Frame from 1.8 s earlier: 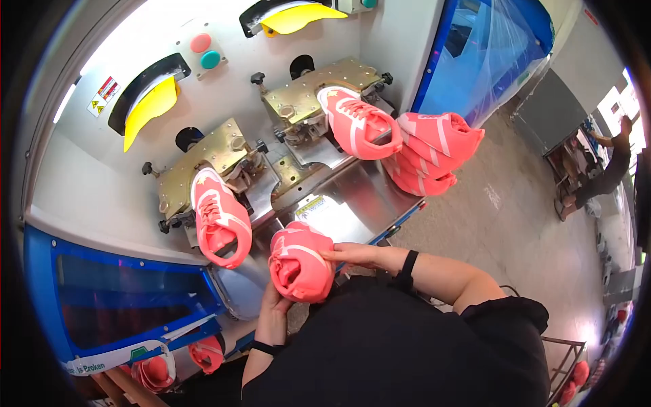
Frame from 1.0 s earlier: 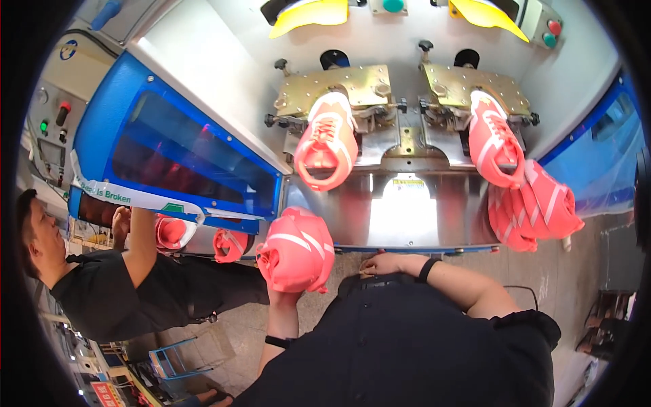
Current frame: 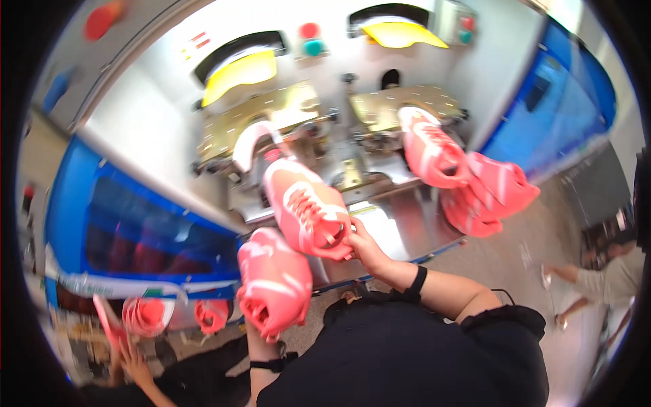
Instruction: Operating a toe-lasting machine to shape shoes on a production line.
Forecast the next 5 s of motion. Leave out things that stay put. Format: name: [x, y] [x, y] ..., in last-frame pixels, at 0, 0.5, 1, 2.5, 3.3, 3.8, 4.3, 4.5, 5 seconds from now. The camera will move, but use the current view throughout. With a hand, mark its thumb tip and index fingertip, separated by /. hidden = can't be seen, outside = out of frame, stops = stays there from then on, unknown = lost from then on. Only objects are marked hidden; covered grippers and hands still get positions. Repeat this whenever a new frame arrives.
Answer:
small bunch of pink shoe uppers: [274, 282] [352, 241] [373, 236] [432, 206] [439, 203] [398, 249] [401, 381] outside outside
pink laced shoe upper: [307, 209] [525, 152] [493, 173] hidden hidden hidden hidden hidden hidden
pink laced shoe upper: [433, 149] [433, 149] [433, 149] [516, 168] hidden hidden hidden hidden hidden
short stack of pink shoe uppers: [486, 193] [486, 193] [486, 193] [486, 193] [488, 186] [471, 211] [452, 310] [426, 372] outside
left hand: [254, 304]/[270, 292] [298, 262]/[318, 257] [351, 224]/[367, 221] [417, 202]/[422, 191] [430, 196]/[431, 187] [378, 261]/[379, 248] [379, 392]/[371, 382] outside unknown
right hand: [343, 237]/[342, 219] [559, 173]/[547, 179] [525, 215]/[518, 216] [556, 174]/[548, 175] [497, 198]/[488, 201] [490, 202]/[474, 197] [450, 295]/[430, 289] [468, 336]/[452, 342] outside

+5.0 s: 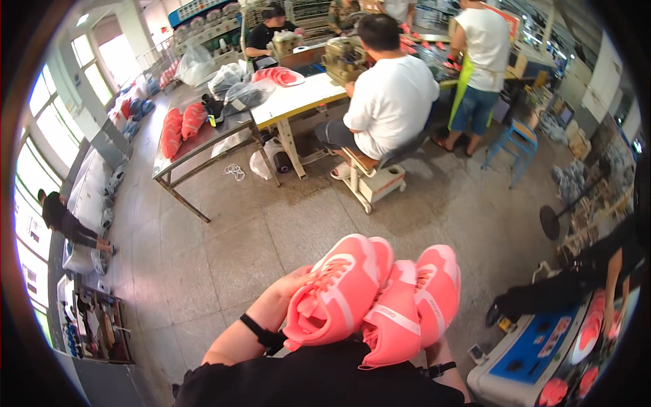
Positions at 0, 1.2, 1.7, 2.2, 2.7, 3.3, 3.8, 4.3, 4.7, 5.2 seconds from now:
small bunch of pink shoe uppers: [338, 290] [229, 101] [235, 79] [234, 79] [228, 74] [232, 77] [272, 46] [325, 16] [313, 33] [313, 33]
short stack of pink shoe uppers: [410, 303] [270, 103] [269, 85] [268, 80] stops
left hand: [317, 276]/[333, 270] [215, 76]/[220, 79] [228, 58]/[231, 62] [231, 60]/[230, 63] [220, 56]/[220, 58] [210, 66]/[217, 67] [220, 61]/[225, 65] [244, 60]/[246, 63] [249, 60]/[251, 62] [235, 68]/[237, 70]
right hand: [414, 301]/[405, 286] [269, 95]/[270, 99] [273, 77]/[274, 81] [269, 72]/[274, 76] [266, 73]/[270, 77] [224, 59]/[233, 67] [261, 36]/[266, 36] [314, 16]/[320, 15] [316, 13]/[321, 13] [274, 20]/[273, 21]

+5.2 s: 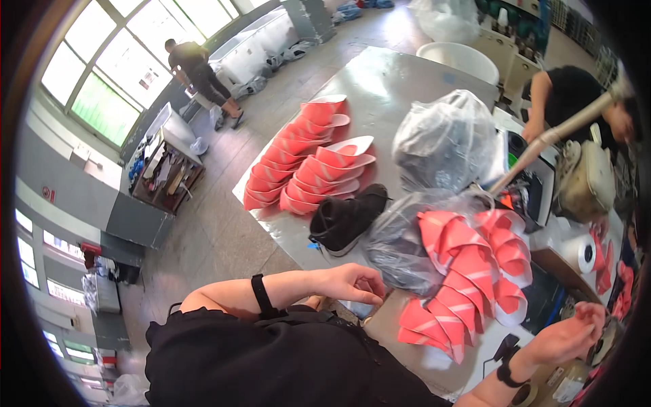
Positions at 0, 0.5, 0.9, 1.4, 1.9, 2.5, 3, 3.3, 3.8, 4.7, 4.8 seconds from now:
long stack of pink shoe uppers: [292, 155] [292, 155] [286, 153] [298, 158] [270, 112] [264, 301] [211, 398] outside outside outside outside
left hand: [374, 299]/[379, 293] [229, 157]/[230, 165] [234, 171]/[249, 186] [240, 161]/[255, 171] [202, 116]/[225, 115] [203, 247]/[228, 266] outside outside outside outside outside
right hand: [591, 328]/[597, 310] [304, 173]/[309, 171] [265, 89]/[279, 86] [278, 117]/[292, 119] [212, 99]/[224, 89] [169, 313]/[184, 330] [152, 386]/[155, 388] outside outside outside outside

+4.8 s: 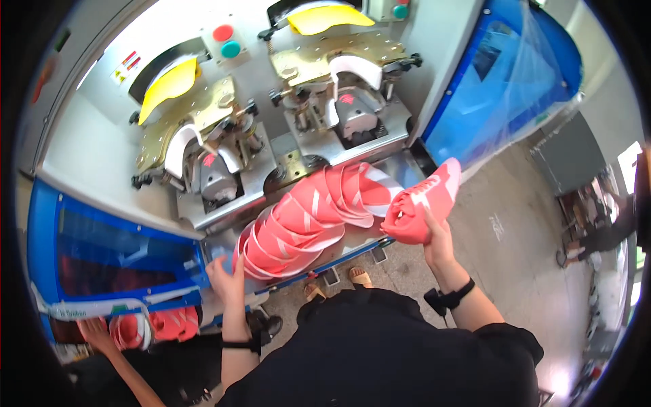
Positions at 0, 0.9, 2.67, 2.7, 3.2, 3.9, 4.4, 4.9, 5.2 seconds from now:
long stack of pink shoe uppers: [310, 219] [321, 224] [321, 224] [321, 224] [321, 224] [328, 217] [321, 225] [326, 226] [326, 231]
pink laced shoe upper: [423, 203] [322, 104] [324, 13] stops
pink laced shoe upper: hidden [248, 170] [164, 91] [161, 94] [161, 87] stops
left hand: [231, 257]/[221, 258] [226, 218]/[227, 195] [187, 337]/[187, 314] [187, 341]/[187, 319] [222, 286]/[217, 279] [280, 264]/[247, 240] [273, 268]/[242, 243] [299, 265]/[268, 236] [281, 263]/[265, 246]
right hand: [423, 210]/[416, 204] [387, 172]/[391, 158] [143, 116]/[142, 93] [143, 113]/[143, 89] [222, 107]/[217, 93] [355, 206]/[354, 195] [355, 219]/[353, 200] [309, 236]/[303, 215] [314, 240]/[308, 223]

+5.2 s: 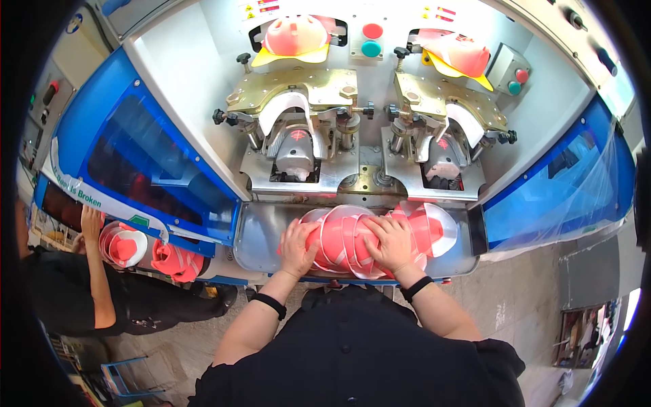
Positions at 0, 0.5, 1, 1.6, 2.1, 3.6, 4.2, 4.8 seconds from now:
long stack of pink shoe uppers: [366, 240] [365, 246] [371, 252] stops
left hand: [325, 245]/[317, 224] [275, 254]/[258, 245] [294, 277]/[274, 263] [311, 287]/[281, 265] [308, 285]/[276, 263] [305, 286]/[274, 264] [314, 295]/[283, 274] [308, 284]/[278, 261]
right hand: [366, 238]/[368, 221] [371, 245]/[373, 227] [375, 253]/[377, 237] [381, 252]/[384, 233] [461, 203]/[464, 192] [448, 195]/[457, 186] [453, 210]/[462, 197] [461, 190]/[464, 188]

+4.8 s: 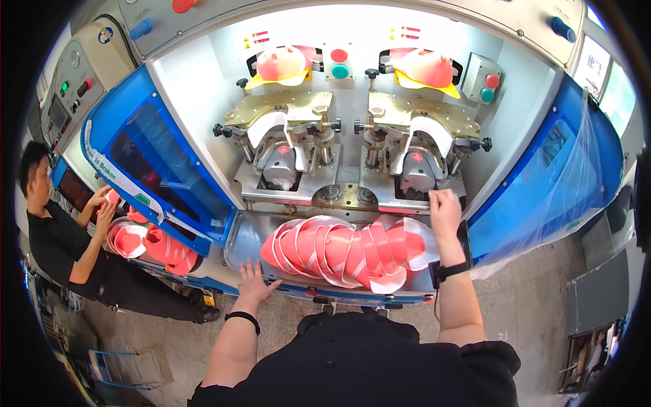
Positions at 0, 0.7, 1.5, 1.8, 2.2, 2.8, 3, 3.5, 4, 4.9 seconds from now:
left hand: [281, 283]/[257, 260] [280, 280]/[256, 256] [280, 281]/[257, 257] [280, 282]/[256, 259] [279, 283]/[254, 260] [283, 290]/[258, 269] [290, 295]/[265, 273] [293, 298]/[268, 278] [293, 300]/[269, 277] [251, 245]/[254, 245]
right hand: [428, 196]/[432, 195] [423, 190]/[435, 179] [425, 191]/[437, 181] [424, 191]/[436, 183] [426, 191]/[435, 184] [430, 194]/[441, 187] [445, 201]/[453, 197] [446, 196]/[453, 195] [395, 221]/[394, 232] [295, 39]/[302, 40]

